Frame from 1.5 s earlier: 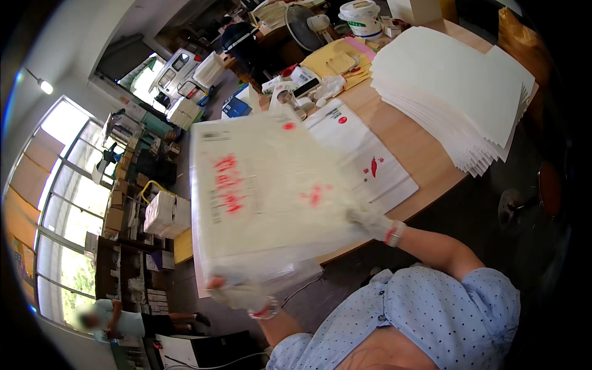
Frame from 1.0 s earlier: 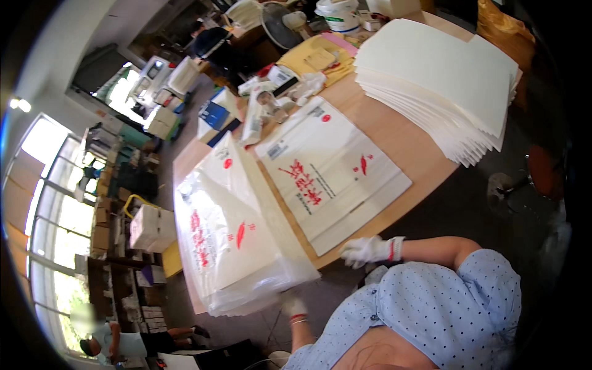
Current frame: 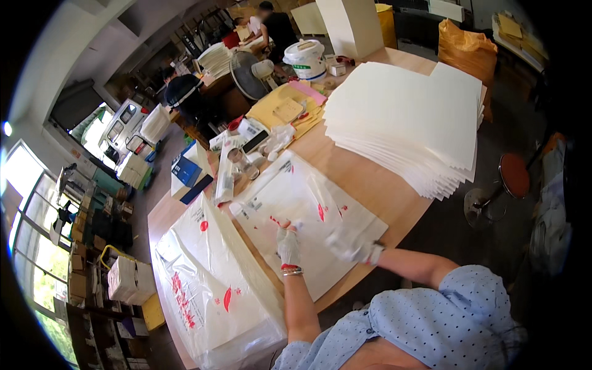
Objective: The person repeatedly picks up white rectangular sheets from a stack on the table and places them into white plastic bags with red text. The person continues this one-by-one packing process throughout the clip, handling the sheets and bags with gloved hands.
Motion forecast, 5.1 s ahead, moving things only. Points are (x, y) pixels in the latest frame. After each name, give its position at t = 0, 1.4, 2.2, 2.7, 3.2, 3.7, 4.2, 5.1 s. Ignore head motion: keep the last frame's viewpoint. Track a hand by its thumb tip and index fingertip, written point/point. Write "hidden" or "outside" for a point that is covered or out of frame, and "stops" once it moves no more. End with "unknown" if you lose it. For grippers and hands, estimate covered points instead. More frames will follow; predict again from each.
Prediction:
white plastic bag with red text: (301, 211) (320, 219) (288, 211) (298, 215) (321, 226) (334, 248) (227, 271) (209, 288)
white plastic bag with red text: hidden hidden hidden hidden hidden hidden (325, 218) (308, 228)
white rectangular sheet: hidden (428, 193) (360, 238) (339, 243) (343, 251) (334, 249) (229, 275) hidden
left hand: (290, 224)/(290, 220) (390, 251)/(391, 226) (300, 200)/(299, 190) (342, 243)/(337, 230) (306, 295)/(304, 294) (329, 327)/(327, 328) (197, 368)/(197, 365) (334, 256)/(330, 258)
right hand: (335, 236)/(330, 231) (471, 202)/(460, 202) (407, 251)/(407, 249) (362, 191)/(362, 182) (397, 233)/(390, 211) (424, 261)/(417, 251) (320, 271)/(312, 273) (390, 269)/(387, 267)

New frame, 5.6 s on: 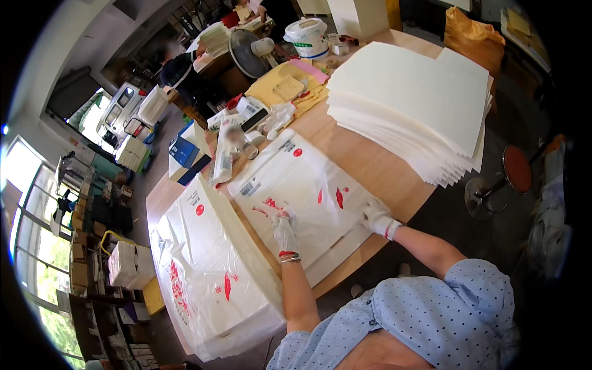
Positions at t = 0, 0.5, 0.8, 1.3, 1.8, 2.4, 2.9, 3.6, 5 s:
white plastic bag with red text: (301, 199) (307, 194) (324, 197) (309, 205) (309, 205) (291, 193) (300, 195) (348, 243) (206, 269)
white rectangular sheet: (412, 97) (412, 97) (413, 90) (417, 115) (423, 164) (369, 212) (335, 219) (346, 241) hidden
left hand: (283, 214)/(286, 212) (298, 205)/(283, 188) (320, 216)/(307, 199) (424, 178)/(430, 174) (429, 246)/(429, 218) (324, 174)/(319, 164) (328, 230)/(325, 218) (343, 322)/(342, 321) (319, 299)/(319, 298)
right hand: (347, 222)/(352, 218) (367, 222)/(361, 216) (464, 152)/(465, 122) (455, 174)/(453, 163) (440, 220)/(439, 209) (411, 233)/(411, 230) (362, 174)/(361, 165) (432, 254)/(425, 233) (358, 279)/(356, 277)

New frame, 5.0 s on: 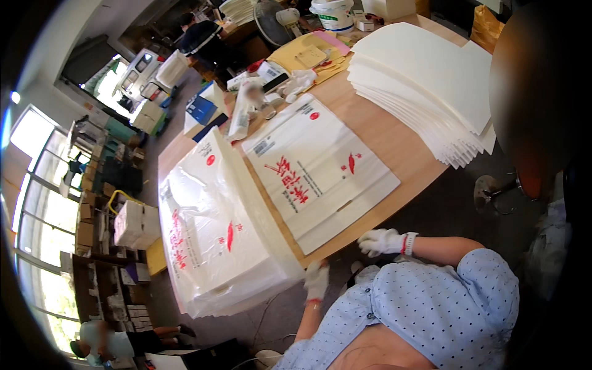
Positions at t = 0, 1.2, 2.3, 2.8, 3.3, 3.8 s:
white plastic bag with red text: (319, 171) (319, 155) (328, 159) (328, 159) (299, 157) (311, 154)
white rectangular sheet: (426, 74) (426, 74) (459, 152) (459, 136) (379, 192) (349, 195)
left hand: (319, 267)/(319, 266) (307, 152)/(303, 140) (406, 187)/(411, 169) (338, 185)/(318, 166) (336, 149)/(334, 134) (331, 189)/(327, 179)
right hand: (360, 247)/(358, 246) (323, 184)/(320, 177) (496, 174)/(494, 166) (455, 200)/(456, 187) (406, 202)/(408, 199) (375, 141)/(376, 135)

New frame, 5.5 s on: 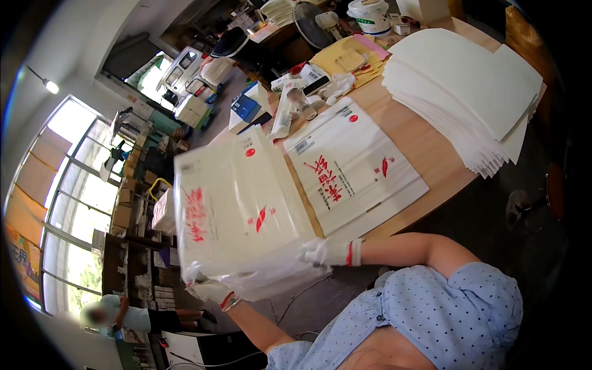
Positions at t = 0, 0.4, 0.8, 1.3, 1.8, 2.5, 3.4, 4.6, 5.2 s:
white plastic bag with red text: (353, 168) (353, 168) (356, 166) (349, 155) (357, 146) (363, 157) (349, 165) (378, 169) (387, 192)
white rectangular sheet: hidden hidden (466, 77) (466, 77) (466, 77) (474, 131) (453, 137) (392, 206) (386, 194)
left hand: (194, 278)/(194, 275) (351, 260)/(351, 259) (373, 204)/(371, 207) (341, 174)/(344, 176) (345, 157)/(334, 139) (450, 166)/(456, 164) (338, 139)/(343, 130) (345, 231)/(343, 228) (356, 271)/(357, 272)
right hand: (305, 251)/(307, 254) (386, 247)/(384, 247) (418, 231)/(415, 232) (390, 188)/(389, 183) (401, 186)/(397, 183) (494, 176)/(494, 151) (471, 217)/(471, 210) (446, 196)/(443, 172) (462, 231)/(461, 225)

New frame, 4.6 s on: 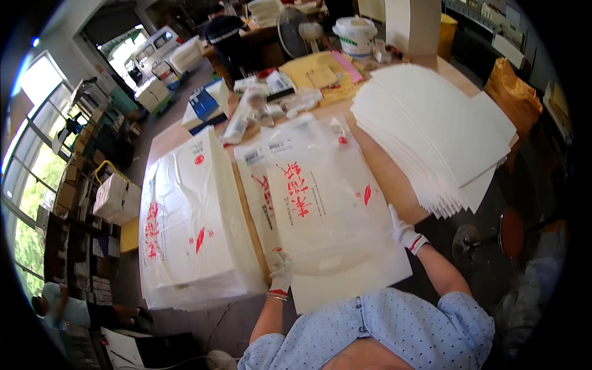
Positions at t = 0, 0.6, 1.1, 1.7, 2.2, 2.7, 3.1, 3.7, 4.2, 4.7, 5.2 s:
white plastic bag with red text: (326, 194) (331, 220) (208, 207) (183, 225) stops
white plastic bag with red text: (257, 180) (257, 180) (257, 180) (257, 180) (303, 187) (296, 174) (302, 185) (301, 193) (301, 193) (299, 186) (302, 167)
white rectangular sheet: (335, 231) (330, 219) (208, 208) hidden hidden hidden hidden hidden hidden hidden hidden
white rectangular sheet: hidden hidden hidden (443, 118) (443, 118) (443, 118) (443, 118) (450, 167) (435, 182) (393, 174) (345, 211)
left hand: (284, 254)/(282, 249) (294, 296)/(295, 297) (143, 302)/(149, 299) (299, 278)/(296, 274) (316, 222)/(312, 227) (294, 186)/(295, 178) (282, 189)/(270, 173) (407, 209)/(414, 204) (397, 270)/(406, 243) (278, 164)/(291, 158) (357, 207)/(353, 183)
right hand: (393, 228)/(393, 205) (407, 264)/(406, 257) (292, 240)/(285, 241) (344, 273)/(342, 271) (339, 248)/(336, 251) (305, 216)/(305, 212) (399, 209)/(396, 199) (442, 222)/(444, 209) (417, 241)/(419, 229) (422, 254)/(419, 249) (366, 202)/(376, 187)

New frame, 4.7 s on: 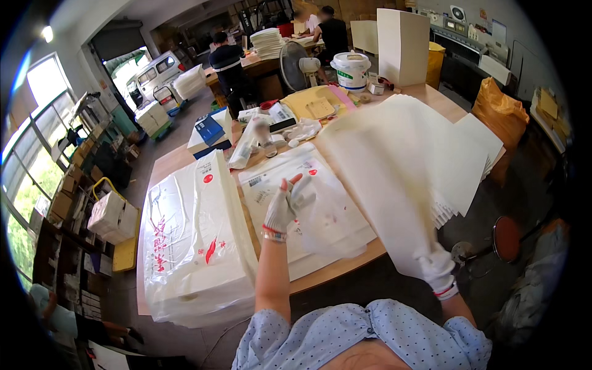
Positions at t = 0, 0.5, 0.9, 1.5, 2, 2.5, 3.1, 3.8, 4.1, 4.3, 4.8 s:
white plastic bag with red text: (305, 203) (307, 188) (309, 194) (323, 232) (324, 235) (326, 237) (328, 240) (186, 237) (193, 237) stops
white plastic bag with red text: hidden (284, 175) (284, 175) (284, 175) (284, 175) (284, 175) (284, 175) (284, 175) (284, 175) (309, 211) (313, 200)
white rectangular sheet: (388, 190) (346, 230) (332, 244) (332, 253) (330, 254) (330, 249) (329, 239) (188, 238) hidden hidden hidden
left hand: (288, 183)/(298, 179) (358, 222)/(354, 200) (282, 235)/(276, 231) (281, 290)/(278, 288) (289, 298)/(285, 297) (287, 302)/(283, 301) (291, 315)/(290, 317) (134, 298)/(132, 293) (263, 314)/(261, 314) (321, 256)/(319, 252) (315, 237)/(313, 241)
right hand: (420, 256)/(417, 251) (365, 218)/(374, 205) (371, 206)/(373, 199) (388, 247)/(387, 244) (392, 257)/(392, 251) (396, 260)/(395, 261) (398, 287)/(402, 288) (238, 290)/(241, 295) (310, 309)/(308, 310) (359, 282)/(357, 283) (324, 242)/(320, 243)

